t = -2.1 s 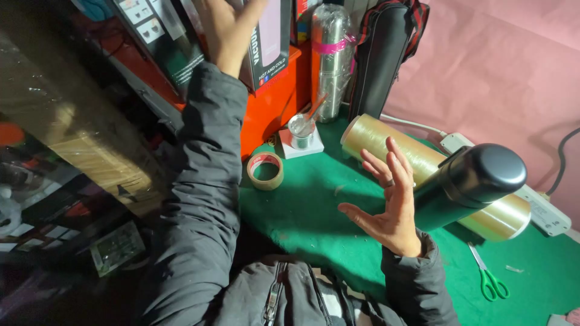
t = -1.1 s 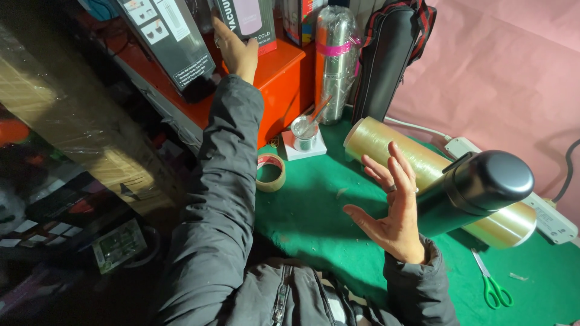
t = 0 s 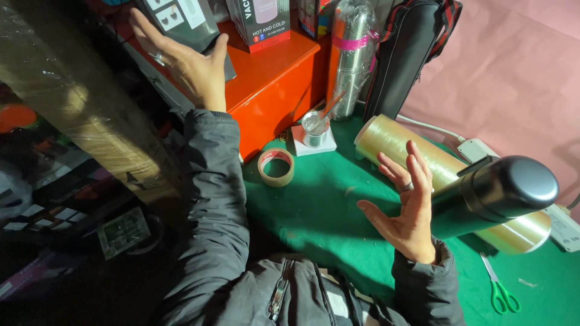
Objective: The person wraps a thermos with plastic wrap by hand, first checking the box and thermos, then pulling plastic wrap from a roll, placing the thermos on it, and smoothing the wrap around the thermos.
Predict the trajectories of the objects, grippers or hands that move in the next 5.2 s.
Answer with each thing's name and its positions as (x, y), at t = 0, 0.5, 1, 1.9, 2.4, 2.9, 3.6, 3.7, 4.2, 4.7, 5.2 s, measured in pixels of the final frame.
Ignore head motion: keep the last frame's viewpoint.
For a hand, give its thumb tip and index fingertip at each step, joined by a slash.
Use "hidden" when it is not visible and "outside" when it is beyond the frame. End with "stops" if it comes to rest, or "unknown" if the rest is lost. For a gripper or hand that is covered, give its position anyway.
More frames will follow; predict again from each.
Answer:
black Milton box with orange lid: (186, 25) (197, 28) (202, 21) (207, 17) (223, 70) (380, 186) (380, 185) (380, 187) (400, 205) stops
left hand: (227, 34)/(138, 23) (221, 53)/(162, 31) (216, 47)/(171, 18) (217, 7)/outside (259, 172)/(189, 100) (327, 230)/(316, 171) (366, 217)/(368, 175) (373, 227)/(380, 203) (397, 233)/(407, 232) (403, 255)/(364, 189) (404, 251)/(352, 176)
right hand: (360, 206)/(411, 158) (358, 206)/(410, 158) (357, 206)/(406, 157) (361, 204)/(416, 157) (362, 214)/(425, 161) (383, 237)/(476, 140) (383, 214)/(392, 178) (389, 209)/(395, 190) (522, 224)/outside (441, 196)/(438, 148) (448, 186)/(431, 144)

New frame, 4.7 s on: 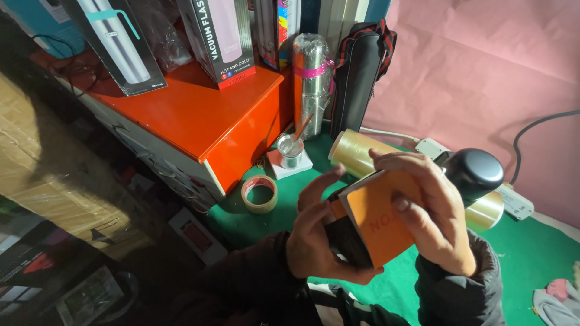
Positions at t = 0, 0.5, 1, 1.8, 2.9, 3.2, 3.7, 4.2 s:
black Milton box with orange lid: (367, 226) (367, 222) (365, 220) (366, 221) (354, 206) (344, 194) (329, 182) (153, 77)
left hand: (379, 267)/(330, 210) (379, 262)/(317, 201) (376, 263)/(318, 189) (377, 259)/(331, 196) (362, 241)/(338, 173) (342, 230)/(297, 156) (309, 250)/(283, 190) (161, 110)/(101, 67)
right hand: (397, 205)/(387, 164) (402, 195)/(381, 161) (399, 193)/(379, 162) (389, 191)/(371, 162) (374, 203)/(355, 172) (358, 209)/(392, 150) (333, 249)/(329, 233) (350, 245)/(372, 174)

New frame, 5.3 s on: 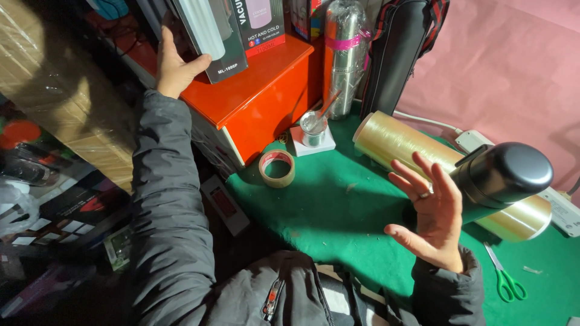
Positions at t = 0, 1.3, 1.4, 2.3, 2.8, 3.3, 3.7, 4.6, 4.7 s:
black Milton box with orange lid: (207, 32) (210, 45) stops
black thermos with handle: (480, 187) (418, 212) (405, 211) (292, 175) (305, 151) (329, 146) (337, 140) (327, 151) (326, 150)
black thermos cap: (520, 169) (474, 191) (447, 186) (250, 125) (283, 89) (325, 94) (346, 84) (324, 101) (318, 103)
left hand: (208, 56)/(176, 11) (380, 216)/(387, 177) (380, 205)/(387, 178) (273, 104)/(277, 127) (282, 94)/(310, 95) (302, 125)/(320, 113) (336, 172)/(333, 143) (337, 150)/(321, 119) (325, 131)/(314, 111)
right hand: (387, 231)/(437, 163) (454, 234)/(439, 166) (430, 232)/(415, 168) (347, 242)/(326, 195) (329, 230)/(329, 174) (328, 215)/(341, 167) (326, 211)/(343, 166) (323, 213)/(346, 165) (322, 214)/(345, 166)

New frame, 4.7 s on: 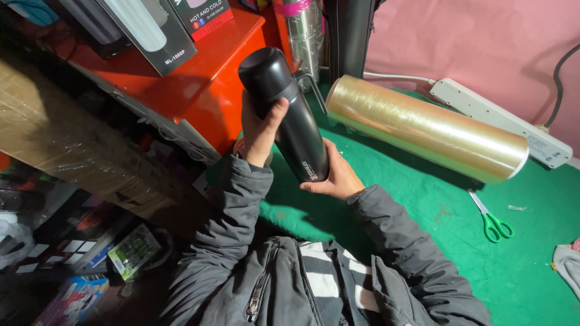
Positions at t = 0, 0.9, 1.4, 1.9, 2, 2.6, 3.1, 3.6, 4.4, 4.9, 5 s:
black thermos with handle: (292, 122) (292, 143) (309, 155) (311, 157) (311, 150) (317, 156) (315, 155) (324, 140) (316, 142) (308, 143) (304, 140)
black thermos cap: (266, 72) (270, 90) (282, 120) (232, 127) (261, 117) (313, 121) (307, 118) (307, 106) (370, 158) (337, 169) (337, 169)
left hand: (286, 102)/(272, 83) (299, 132)/(277, 96) (325, 178)/(327, 161) (335, 179)/(324, 116) (333, 174)/(320, 115) (327, 177)/(308, 116) (323, 176)/(305, 115) (343, 164)/(320, 105) (338, 155)/(306, 103) (330, 156)/(294, 103) (319, 157)/(289, 99)
right hand: (303, 188)/(318, 136) (336, 159)/(342, 141) (279, 150)/(316, 103) (309, 183)/(272, 140) (307, 156)/(289, 110) (379, 40)/outside (364, 35)/outside (307, 146)/(340, 79) (382, 187)/(363, 155) (328, 187)/(344, 111) (310, 183)/(346, 100)

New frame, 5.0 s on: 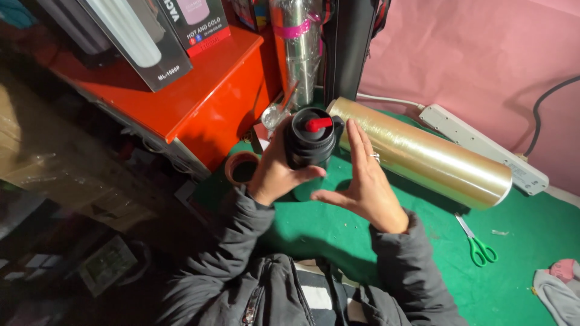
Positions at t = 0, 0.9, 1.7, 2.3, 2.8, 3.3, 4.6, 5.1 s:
black thermos with handle: (309, 156) (298, 158) (298, 158) (300, 159) (298, 159) (298, 160) (303, 182) (305, 190)
left hand: (323, 173)/(297, 116) (314, 127)/(301, 116) (312, 128)/(302, 114) (311, 121)/(303, 114) (311, 130)/(309, 115) (310, 132)/(310, 116) (314, 174)/(326, 156) (316, 177)/(320, 165)
right hand: (313, 198)/(352, 121) (302, 179)/(323, 124) (302, 179)/(323, 125) (303, 178)/(324, 125) (302, 179)/(323, 125) (302, 181)/(323, 125) (293, 203)/(319, 133) (294, 210)/(310, 135)

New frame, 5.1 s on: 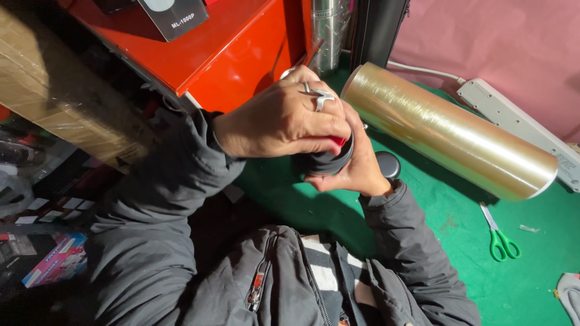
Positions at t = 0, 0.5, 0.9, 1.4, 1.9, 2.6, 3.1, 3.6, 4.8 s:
black thermos with handle: (322, 161) (317, 177) (328, 167) (328, 166) (328, 163) (317, 134) (322, 136) (322, 141) (285, 137)
left hand: (335, 148)/(341, 134) (326, 187)/(337, 176) (334, 180)/(319, 157) (316, 160)/(322, 145) (324, 164)/(326, 151) (324, 156)/(313, 73) (333, 165)/(314, 97) (342, 169)/(341, 116) (313, 167)/(321, 120)
right hand: (308, 181)/(332, 100) (320, 202)/(309, 134) (316, 196)/(328, 115) (311, 193)/(329, 118) (312, 193)/(331, 115) (322, 166)/(346, 92) (344, 165)/(362, 97) (359, 162)/(404, 125) (347, 168)/(367, 128)

